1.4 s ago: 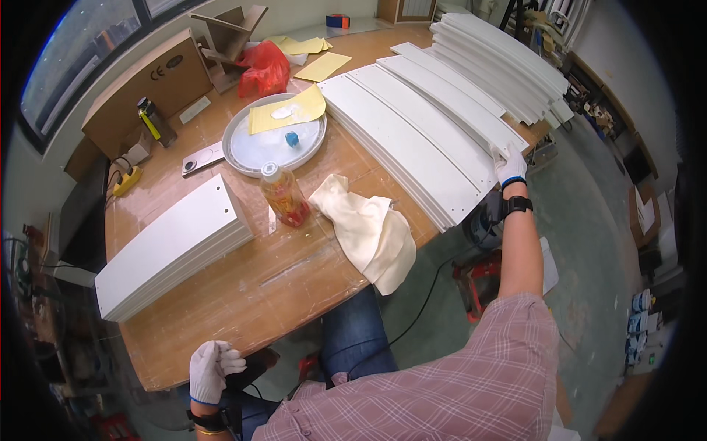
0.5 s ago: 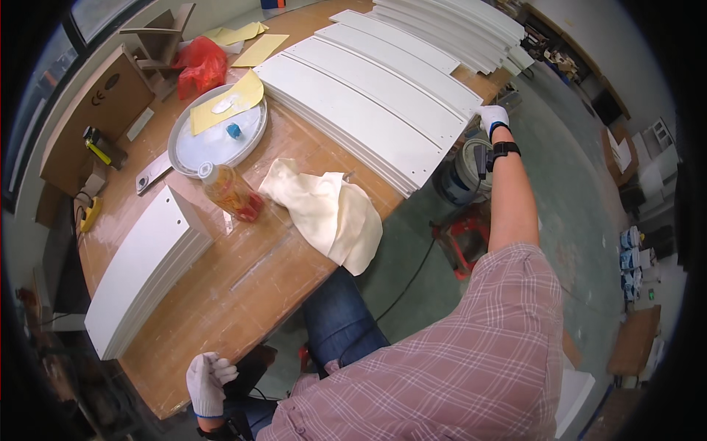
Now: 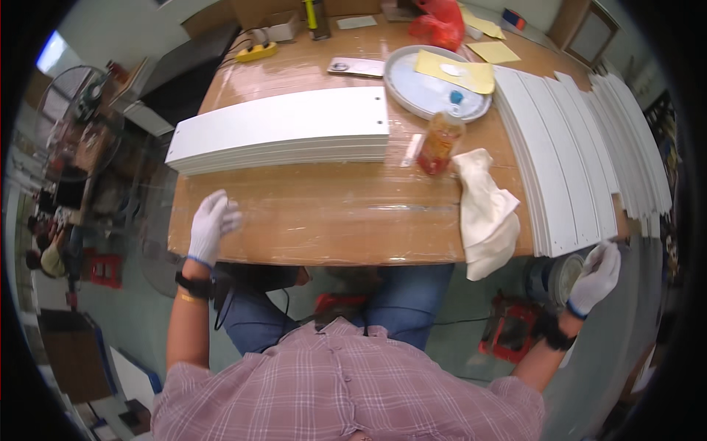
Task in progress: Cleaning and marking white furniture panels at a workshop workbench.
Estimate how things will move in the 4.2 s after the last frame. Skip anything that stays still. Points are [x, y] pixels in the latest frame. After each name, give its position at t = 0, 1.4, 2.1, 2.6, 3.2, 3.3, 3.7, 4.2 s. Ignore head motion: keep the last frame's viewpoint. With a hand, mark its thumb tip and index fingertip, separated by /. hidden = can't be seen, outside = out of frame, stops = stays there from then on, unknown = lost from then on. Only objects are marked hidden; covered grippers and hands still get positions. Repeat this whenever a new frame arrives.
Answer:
white panel with corner holes: [278, 117] [272, 150] [304, 223] [303, 223] [305, 222] [305, 223] [308, 224] [302, 227]
small metal scraper blade: [412, 149] [412, 149] [412, 149] [407, 153] [402, 156] [403, 159] [408, 168] [413, 167]
left hand: [222, 201]/[223, 196] [167, 205]/[164, 196] [191, 264]/[186, 256] [193, 264]/[190, 257] [193, 260]/[190, 255] [193, 260]/[190, 256] [192, 259]/[190, 256] [186, 264]/[184, 261]
right hand: [603, 245]/[600, 240] [396, 169]/[395, 165] [409, 172]/[415, 172] [410, 149]/[415, 149] [414, 165]/[421, 161] [413, 164]/[419, 159] [422, 178]/[428, 173] [418, 178]/[431, 178]

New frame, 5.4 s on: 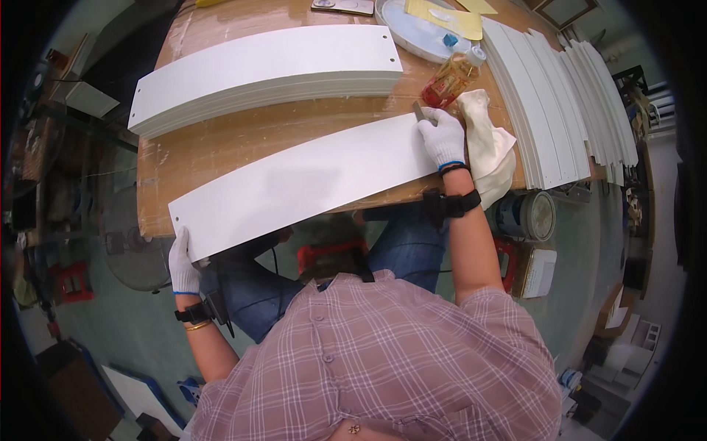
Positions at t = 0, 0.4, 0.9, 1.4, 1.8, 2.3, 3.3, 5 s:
small metal scraper blade: [419, 112] [426, 113] [392, 122] [368, 127] [369, 125] [345, 134] [457, 151] [190, 184]
left hand: [183, 228]/[194, 228] [181, 228]/[192, 227] [182, 227]/[192, 226] [182, 227]/[191, 225] [182, 228]/[192, 227] [182, 227]/[191, 226] [180, 229]/[189, 225] [196, 225]/[208, 223]
right hand: [426, 121]/[426, 111] [426, 122]/[426, 113] [395, 131]/[394, 120] [383, 139]/[382, 128] [376, 138]/[375, 128] [362, 142]/[356, 132] [449, 159]/[453, 149] [213, 197]/[204, 181]

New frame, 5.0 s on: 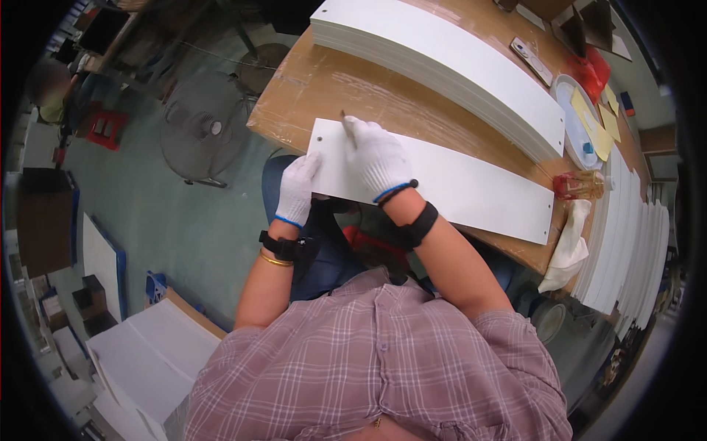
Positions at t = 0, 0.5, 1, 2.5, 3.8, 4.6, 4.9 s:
white panel with corner holes: [444, 180] [433, 177] [438, 176] [435, 169] [434, 175] stops
small metal scraper blade: [344, 116] [454, 145] [328, 131] [330, 118] [313, 162] [530, 218] [417, 201]
left hand: [313, 155]/[322, 160] [312, 153]/[322, 156] [286, 161]/[327, 158] [281, 167]/[330, 155] [276, 158]/[322, 157] [289, 151]/[318, 156] [294, 155]/[311, 153]
right hand: [355, 142]/[352, 122] [453, 157]/[453, 140] [351, 144]/[338, 129] [343, 125]/[331, 113] [337, 189]/[324, 168] [521, 230]/[532, 211] [432, 222]/[433, 192]

